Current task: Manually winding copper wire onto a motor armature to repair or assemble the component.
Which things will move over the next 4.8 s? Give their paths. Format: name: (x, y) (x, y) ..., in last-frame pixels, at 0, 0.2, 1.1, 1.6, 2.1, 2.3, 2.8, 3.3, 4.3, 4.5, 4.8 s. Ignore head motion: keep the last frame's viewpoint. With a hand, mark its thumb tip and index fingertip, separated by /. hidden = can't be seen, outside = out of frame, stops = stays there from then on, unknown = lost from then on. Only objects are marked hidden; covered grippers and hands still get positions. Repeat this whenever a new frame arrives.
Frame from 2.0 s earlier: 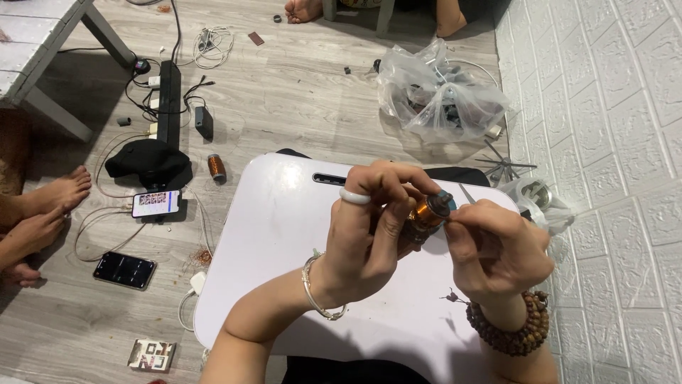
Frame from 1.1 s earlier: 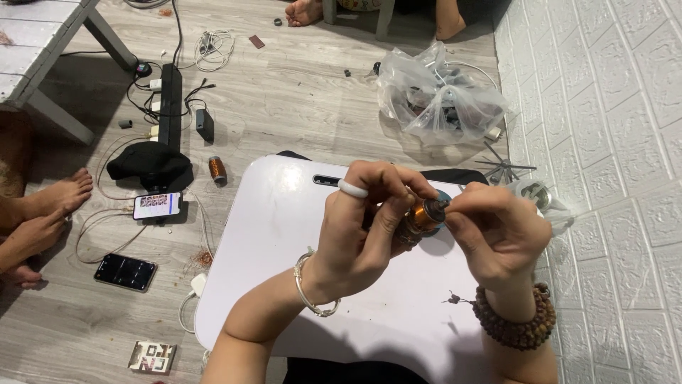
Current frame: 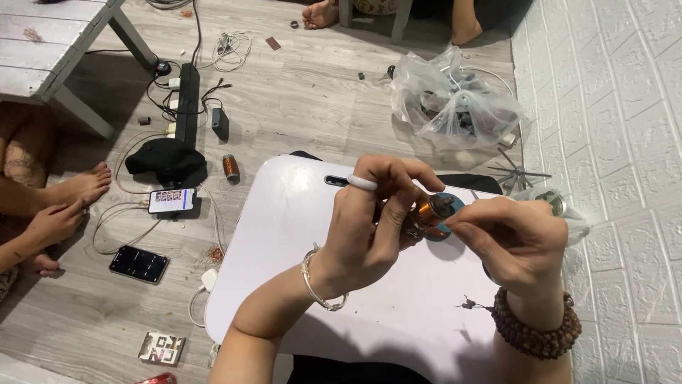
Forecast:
copper-wound motor armature: (425, 217) (426, 216) (583, 298) (446, 231) (388, 207) (392, 205) (434, 186) (417, 183) (446, 210) stops
thin strand of copper wire: (444, 222) hidden hidden hidden hidden hidden hidden hidden hidden hidden (464, 239)
left hand: (411, 191)/(404, 191) (410, 191)/(408, 189) (574, 277)/(584, 268) (437, 205)/(451, 195) (363, 161)/(375, 146) (369, 162)/(378, 146) (448, 207)/(462, 160) (430, 210)/(432, 139) (462, 239)/(470, 168) (457, 235)/(469, 169) (459, 239)/(474, 173)

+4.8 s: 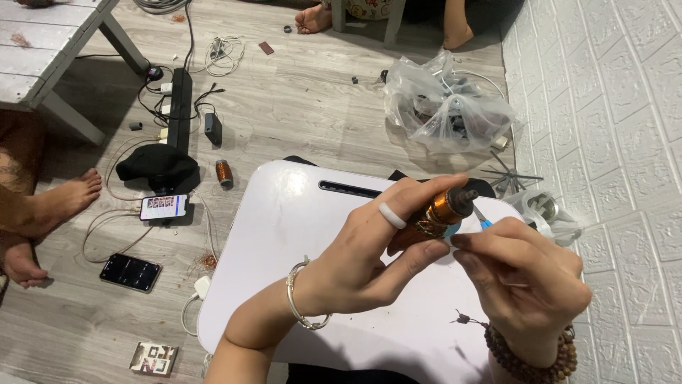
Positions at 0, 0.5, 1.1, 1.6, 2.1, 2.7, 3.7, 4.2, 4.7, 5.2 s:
copper-wound motor armature: (430, 222) (437, 229) (439, 231) (442, 231) (430, 224) (443, 224) (444, 226) (454, 242) (456, 246) (450, 230)
thin strand of copper wire: (451, 245) (459, 250) (469, 248) (461, 252) (473, 245) (450, 249) (452, 248) (451, 252) (449, 255) (448, 259)
left hand: (444, 247)/(458, 181) (447, 254)/(464, 195) (450, 256)/(463, 200) (455, 257)/(467, 199) (450, 248)/(459, 188) (440, 246)/(461, 178) (423, 234)/(465, 190) (428, 244)/(476, 213) (431, 245)/(479, 222) (429, 230)/(469, 199)
right hand: (461, 246)/(469, 236) (467, 245)/(480, 241) (483, 243)/(494, 246) (476, 249)/(484, 250) (495, 248)/(506, 244) (464, 251)/(473, 249) (462, 248)/(467, 244) (462, 244)/(468, 246) (463, 240)/(457, 234) (461, 259)/(461, 249)

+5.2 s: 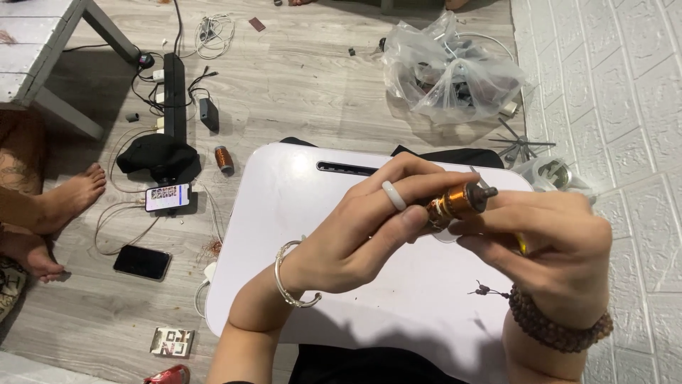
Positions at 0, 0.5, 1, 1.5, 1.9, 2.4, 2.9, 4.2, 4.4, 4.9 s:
copper-wound motor armature: (443, 209) (420, 198) (425, 205) (422, 210) (425, 213) (426, 213) (421, 211) (432, 223) (429, 228) (434, 233)
thin strand of copper wire: (445, 239) (449, 237) (439, 248) (445, 243) (445, 240) (449, 238) (444, 236) (447, 246) (443, 250) (442, 254)
left hand: (419, 211)/(464, 173) (399, 196)/(445, 155) (403, 213)/(454, 163) (416, 241)/(453, 163) (430, 245)/(458, 165) (435, 239)/(454, 162) (438, 233)/(451, 159) (425, 242)/(461, 178) (414, 247)/(460, 189) (410, 254)/(464, 196)
right hand: (460, 239)/(459, 227) (459, 240)/(471, 236) (457, 251)/(462, 247) (464, 242)/(474, 238) (462, 241)/(471, 233) (459, 240)/(466, 243) (455, 236)/(471, 233) (457, 250)/(472, 243) (454, 254)/(469, 244) (451, 249)/(466, 249)

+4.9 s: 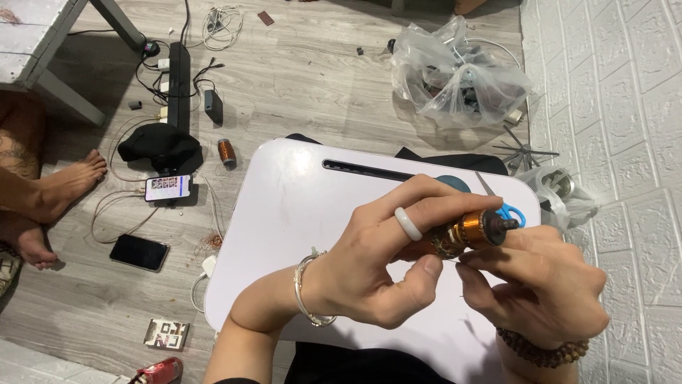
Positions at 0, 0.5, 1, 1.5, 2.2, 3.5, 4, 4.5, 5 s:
copper-wound motor armature: (451, 238) (450, 244) (454, 245) (450, 235) (445, 222) (439, 214) (437, 220) (429, 215) (440, 206)
thin strand of copper wire: (453, 259) (453, 266) (452, 269) (452, 259) (451, 248) (448, 239) (456, 236) (468, 224) (455, 230)
left hand: (425, 258)/(485, 202) (430, 262)/(486, 208) (431, 264)/(488, 207) (436, 255)/(479, 193) (435, 237)/(476, 185) (428, 225)/(471, 178) (418, 224)/(465, 188) (409, 222)/(455, 182) (432, 224)/(466, 160)
right hand: (462, 254)/(478, 255) (462, 269)/(479, 260) (460, 272)/(476, 263) (460, 270)/(466, 262) (459, 255)/(479, 250) (455, 252)/(457, 232) (471, 232)/(476, 229) (481, 224)/(486, 217) (457, 228)/(468, 231)

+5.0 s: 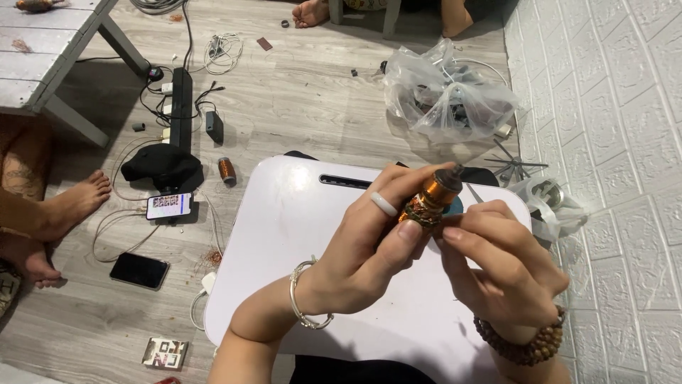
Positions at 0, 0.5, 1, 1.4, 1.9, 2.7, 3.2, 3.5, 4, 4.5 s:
copper-wound motor armature: (423, 209) (433, 219) (423, 211) (417, 195) (401, 191) (355, 162) (393, 191) (404, 193) (375, 176) (402, 197)
thin strand of copper wire: (440, 233) (446, 241) (470, 241) (460, 248) (453, 240) (468, 237) (459, 243) (455, 246) (454, 241) (458, 252)
left hand: (415, 224)/(445, 168) (415, 239)/(450, 171) (414, 237)/(429, 158) (450, 247)/(455, 232) (446, 239)/(448, 229) (400, 212)/(400, 195) (444, 246)/(441, 233) (446, 251)/(444, 244) (415, 224)/(419, 215) (454, 261)/(446, 246)
right hand: (442, 231)/(451, 233) (454, 248)/(461, 242) (487, 243)/(496, 246) (467, 243)/(479, 242) (460, 237)/(469, 234) (487, 236)/(497, 230) (457, 248)/(473, 229) (462, 248)/(469, 244) (475, 247)/(486, 242) (463, 252)/(473, 242)

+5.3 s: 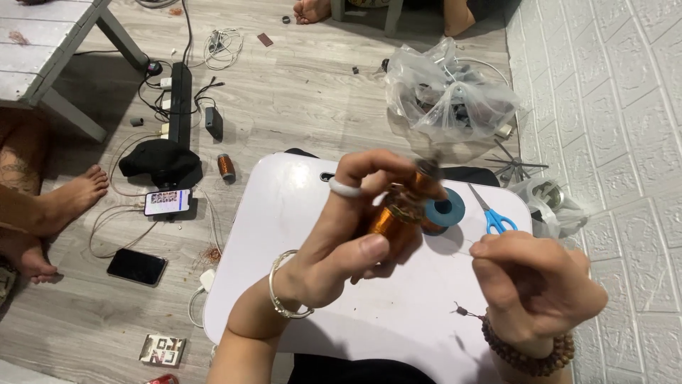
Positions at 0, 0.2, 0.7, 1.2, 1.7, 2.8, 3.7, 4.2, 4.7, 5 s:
copper-wound motor armature: (401, 208) (415, 224) (423, 233) (422, 231) (428, 235) (430, 228) (432, 227) (428, 216) stops
thin strand of copper wire: (462, 253) (451, 261) (452, 260) (448, 254) (451, 254) (450, 250) (448, 248) (469, 268) (445, 278) (435, 272)
left hand: (386, 239)/(408, 179) (396, 242)/(427, 183) (406, 244)/(440, 195) (408, 243)/(440, 193) (425, 264)/(444, 197) (419, 253)/(437, 197) (423, 252)/(442, 196) (423, 235)/(436, 185) (414, 226)/(429, 179) (415, 228)/(435, 178)
right hand: (481, 252)/(486, 246) (476, 262)/(477, 252) (477, 263)/(478, 251) (472, 259)/(471, 248) (466, 259)/(469, 254) (454, 263)/(472, 242) (454, 252)/(463, 245) (506, 290)/(514, 276) (481, 264)/(469, 263) (445, 281)/(438, 284)

